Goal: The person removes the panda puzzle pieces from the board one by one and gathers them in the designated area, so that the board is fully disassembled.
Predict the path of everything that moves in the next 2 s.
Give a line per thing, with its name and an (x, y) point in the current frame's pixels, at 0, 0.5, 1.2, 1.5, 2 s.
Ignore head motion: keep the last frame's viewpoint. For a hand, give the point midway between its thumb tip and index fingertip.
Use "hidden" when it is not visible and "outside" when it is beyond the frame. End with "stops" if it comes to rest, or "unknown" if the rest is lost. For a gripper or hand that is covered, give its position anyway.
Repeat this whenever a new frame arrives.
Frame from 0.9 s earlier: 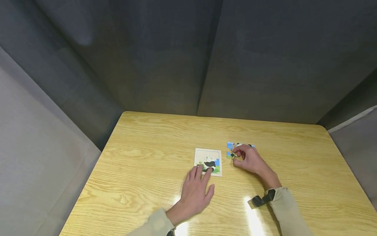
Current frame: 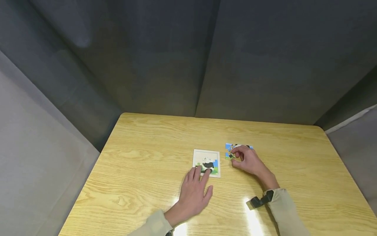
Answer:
right hand: (236, 156) (235, 155) (214, 162) stops

